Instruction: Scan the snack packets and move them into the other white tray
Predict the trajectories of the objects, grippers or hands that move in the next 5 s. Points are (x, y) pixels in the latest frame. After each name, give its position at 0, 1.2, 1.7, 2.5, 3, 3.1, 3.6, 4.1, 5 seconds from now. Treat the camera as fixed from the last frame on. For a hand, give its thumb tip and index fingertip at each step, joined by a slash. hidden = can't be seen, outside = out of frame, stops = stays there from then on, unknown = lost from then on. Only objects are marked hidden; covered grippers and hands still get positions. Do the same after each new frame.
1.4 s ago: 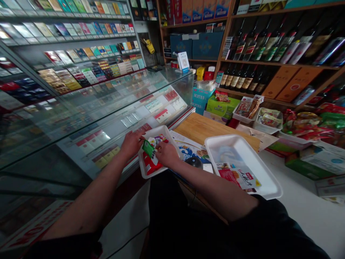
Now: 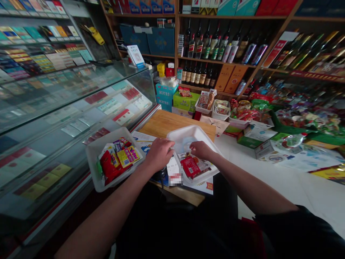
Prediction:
red and white snack pouch: (194, 165) (197, 164) (197, 156) (178, 142) (167, 145) (165, 146) (160, 146) (155, 142) (124, 135)
left hand: (173, 149)/(175, 147) (187, 161)/(187, 158) (183, 153)/(186, 148) (164, 140)/(166, 133) (150, 143)/(152, 137) (148, 144)/(151, 138) (144, 146)/(146, 140) (138, 144)/(139, 137) (111, 133)/(113, 132)
right hand: (193, 152)/(190, 149) (203, 154)/(202, 152) (205, 148)/(204, 145) (191, 135)/(188, 132) (177, 136)/(174, 133) (175, 136)/(172, 134) (171, 137)/(168, 134) (164, 133)/(161, 130) (128, 143)/(131, 143)

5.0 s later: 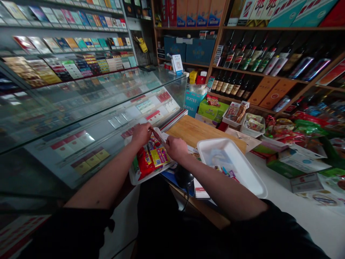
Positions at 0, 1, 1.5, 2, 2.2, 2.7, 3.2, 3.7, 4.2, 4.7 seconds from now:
small black and yellow candy pack: hidden hidden hidden hidden hidden hidden (224, 164) (224, 159) (202, 153) (190, 156)
left hand: (151, 131)/(152, 130) (167, 140)/(166, 141) (200, 154)/(201, 154) (220, 172)/(218, 173) (219, 169)/(217, 170) (218, 167)/(215, 169) (217, 161)/(217, 160) (212, 157)/(216, 152) (191, 151)/(194, 147) (179, 154)/(185, 151)
right hand: (167, 144)/(168, 145) (193, 147)/(192, 148) (221, 163)/(220, 163) (225, 169)/(220, 164) (222, 170)/(219, 167) (220, 168)/(218, 166) (227, 164)/(224, 160) (227, 157)/(224, 153) (208, 152)/(205, 148) (198, 154)/(195, 150)

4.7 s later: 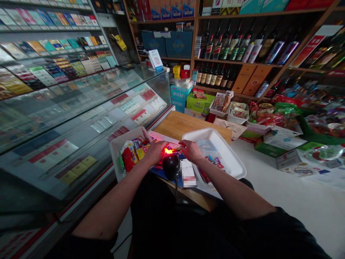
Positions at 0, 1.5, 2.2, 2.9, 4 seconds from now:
small black and yellow candy pack: (172, 150) (147, 152) stops
left hand: (163, 150)/(169, 146) (142, 144)/(144, 140) (158, 144)/(160, 142) (202, 157)/(203, 157) (207, 162)/(205, 162)
right hand: (182, 147)/(179, 144) (151, 153)/(150, 151) (176, 148)/(174, 146) (210, 156)/(208, 153) (211, 157)/(209, 154)

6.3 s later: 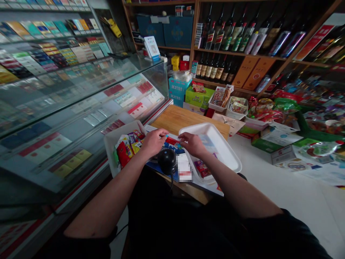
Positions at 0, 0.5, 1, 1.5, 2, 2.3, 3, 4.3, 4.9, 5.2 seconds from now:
red and blue candy bar: (171, 141) (164, 144) (162, 145) (162, 144) (140, 143) (134, 152) stops
long red candy stick: (206, 161) (206, 161) (206, 161) (206, 161) (206, 161) (206, 161) hidden (206, 159) (211, 156) (204, 150)
left hand: (166, 137)/(169, 134) (155, 140)/(158, 134) (152, 143)/(156, 136) (150, 143)/(154, 135) (132, 140)/(136, 134) (128, 146)/(131, 139) (173, 156)/(176, 151) (209, 167)/(206, 167) (201, 157)/(203, 154) (194, 152)/(195, 147)
right hand: (183, 143)/(178, 139) (175, 144)/(169, 138) (172, 144)/(167, 137) (171, 142)/(166, 135) (147, 145)/(142, 139) (138, 155)/(136, 150) (191, 154)/(189, 148) (216, 160)/(214, 160) (223, 152)/(221, 154) (218, 147)/(218, 147)

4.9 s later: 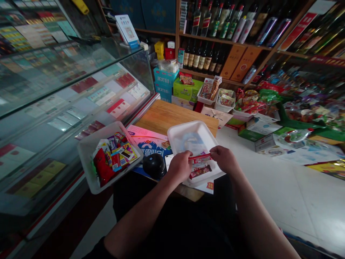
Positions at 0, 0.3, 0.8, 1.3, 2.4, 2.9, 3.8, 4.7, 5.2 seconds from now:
long red candy stick: (200, 158) (193, 153) (182, 151) (168, 144) (158, 142) (152, 146) (114, 153) (121, 149) (121, 149)
left hand: (190, 161)/(192, 157) (183, 157)/(183, 151) (168, 155)/(170, 153) (149, 149)/(154, 143) (141, 148)/(143, 142) (133, 153)/(134, 147) (98, 152)/(96, 147) (168, 163)/(169, 160) (197, 172)/(199, 164)
right hand: (212, 153)/(210, 154) (207, 149)/(207, 149) (198, 149)/(199, 147) (183, 139)/(183, 137) (170, 137)/(170, 135) (164, 140)/(163, 138) (119, 169)/(115, 169) (184, 155)/(182, 153) (203, 155)/(203, 152)

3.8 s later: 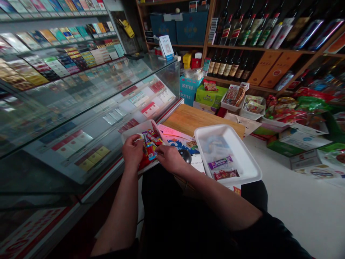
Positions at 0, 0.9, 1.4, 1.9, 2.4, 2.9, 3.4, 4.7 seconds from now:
purple candy stick: (220, 163) (220, 163) (229, 163) (230, 160) (229, 160) (234, 159) (234, 155) (223, 147)
left hand: (143, 140)/(140, 136) (201, 155)/(201, 153) (226, 171)/(227, 164) (232, 172)/(226, 167) (230, 170)/(223, 167) (223, 165)/(224, 163) (219, 158)/(223, 156) (204, 145)/(205, 142)
right hand: (159, 155)/(155, 154) (213, 152)/(211, 150) (230, 157)/(230, 155) (230, 157)/(230, 154) (231, 158)/(230, 154) (236, 155)/(232, 155) (237, 149)/(234, 152) (231, 149)/(230, 146)

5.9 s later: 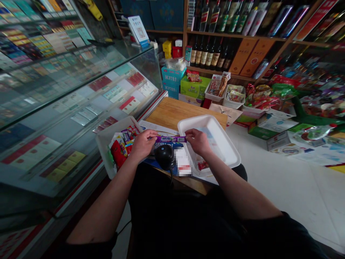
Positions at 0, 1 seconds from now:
purple candy stick: (170, 139) (160, 141)
left hand: (157, 137)/(158, 134) (147, 141)/(147, 137)
right hand: (187, 137)/(185, 134) (176, 139)/(174, 137)

